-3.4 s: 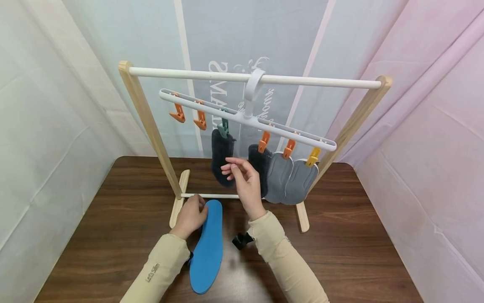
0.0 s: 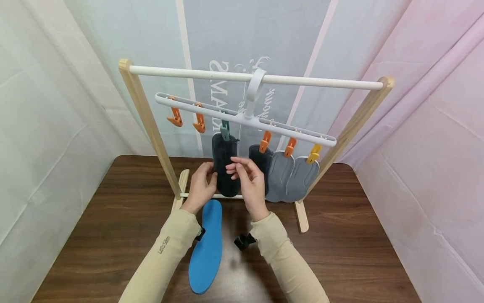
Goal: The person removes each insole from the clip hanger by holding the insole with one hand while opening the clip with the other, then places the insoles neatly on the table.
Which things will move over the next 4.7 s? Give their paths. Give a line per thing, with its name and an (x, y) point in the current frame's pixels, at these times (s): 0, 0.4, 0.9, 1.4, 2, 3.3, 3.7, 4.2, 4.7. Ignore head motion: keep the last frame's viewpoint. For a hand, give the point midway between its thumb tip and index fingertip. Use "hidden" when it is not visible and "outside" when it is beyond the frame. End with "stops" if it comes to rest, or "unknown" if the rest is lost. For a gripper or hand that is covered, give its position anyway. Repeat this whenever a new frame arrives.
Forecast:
dark fleece insole: (225, 163) (226, 169) (226, 173) (226, 175) (227, 176) (227, 183) (223, 189) (222, 192) (218, 198)
left hand: (220, 171) (221, 175) (221, 177) (222, 178) (222, 177) (222, 188) (218, 193) (217, 197) (216, 200)
right hand: (237, 161) (240, 157) (243, 149) (239, 145) (232, 138) (230, 132) (229, 131) (226, 129) (226, 128)

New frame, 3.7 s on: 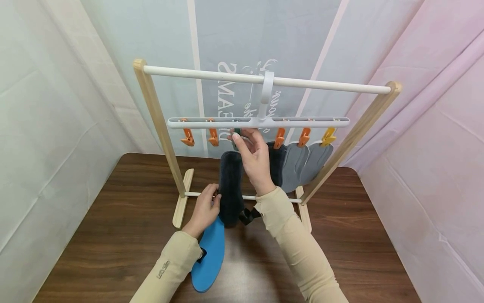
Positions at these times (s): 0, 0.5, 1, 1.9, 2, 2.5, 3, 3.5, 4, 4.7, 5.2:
dark fleece insole: (231, 189) (229, 192) (226, 198) (227, 207) (228, 208) (231, 213) (233, 219) (238, 232) (240, 238) (244, 249) (246, 250)
left hand: (224, 193) (223, 197) (221, 201) (222, 208) (222, 208) (225, 212) (228, 218) (233, 229) (235, 234) (240, 244) (240, 243)
right hand: (238, 131) (235, 129) (235, 129) (235, 131) (236, 131) (237, 134) (240, 140) (248, 150) (257, 152) (265, 152) (269, 152)

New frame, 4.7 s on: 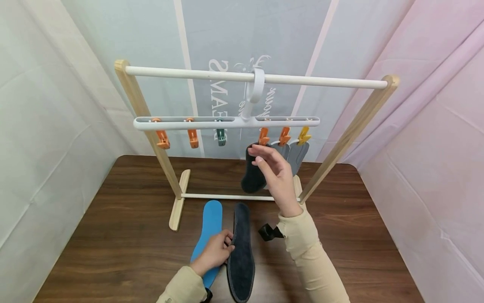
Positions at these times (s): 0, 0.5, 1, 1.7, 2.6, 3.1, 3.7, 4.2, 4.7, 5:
dark fleece insole: (254, 171) (254, 171) (254, 171) (254, 171) (254, 171) (254, 171) (263, 167) (264, 171) (263, 179) (263, 183)
left hand: (238, 246) (237, 244) (237, 242) (242, 228) (244, 194) (246, 185) (252, 174) (253, 180) (253, 187) (253, 189)
right hand: (258, 153) (262, 153) (272, 151) (276, 151) (277, 149) (279, 148) (283, 147) (284, 144) (274, 142) (270, 139)

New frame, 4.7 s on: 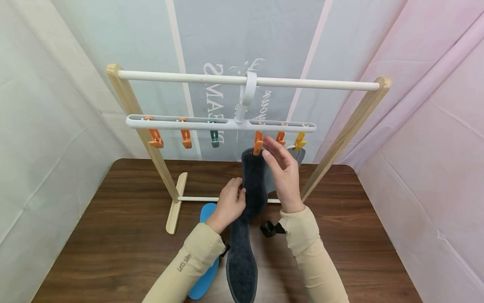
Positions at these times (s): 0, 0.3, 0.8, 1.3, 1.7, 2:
dark fleece insole: (254, 183) (255, 187) (256, 190) (258, 192) (257, 196) (255, 199)
left hand: (250, 190) (250, 192) (251, 196) (252, 198) (251, 203) (248, 207)

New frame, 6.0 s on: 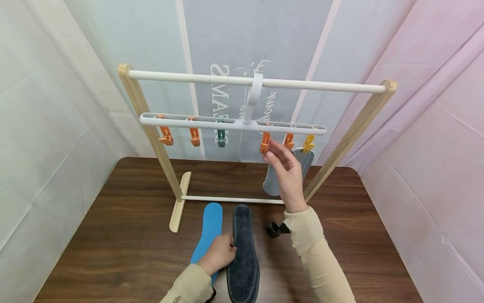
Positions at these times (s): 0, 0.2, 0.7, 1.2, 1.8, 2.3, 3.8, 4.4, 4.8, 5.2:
light gray insole: (272, 179) (272, 179) (272, 179) (272, 179) (272, 179) (272, 179) (281, 173) (282, 181) (286, 188) (286, 190)
left hand: (236, 251) (236, 251) (237, 247) (241, 245) (250, 220) (257, 206) (271, 183) (271, 192) (272, 199) (273, 200)
right hand: (273, 147) (274, 148) (274, 152) (277, 153) (285, 153) (291, 152) (303, 154) (306, 152) (305, 148) (302, 144)

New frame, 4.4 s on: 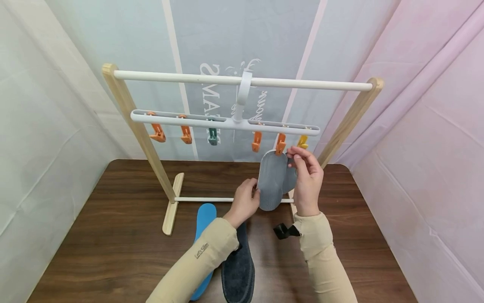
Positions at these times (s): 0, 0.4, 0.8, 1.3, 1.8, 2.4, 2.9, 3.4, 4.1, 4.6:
light gray insole: (271, 180) (275, 186) (274, 188) (275, 192) (276, 194) (274, 194) (271, 206) (271, 217) (270, 232) (270, 237)
left hand: (264, 191) (266, 198) (266, 199) (266, 204) (269, 204) (267, 208) (265, 217) (265, 228) (266, 240) (266, 245)
right hand: (297, 150) (297, 147) (293, 143) (287, 143) (286, 142) (286, 139) (289, 137) (291, 136) (288, 141) (288, 146)

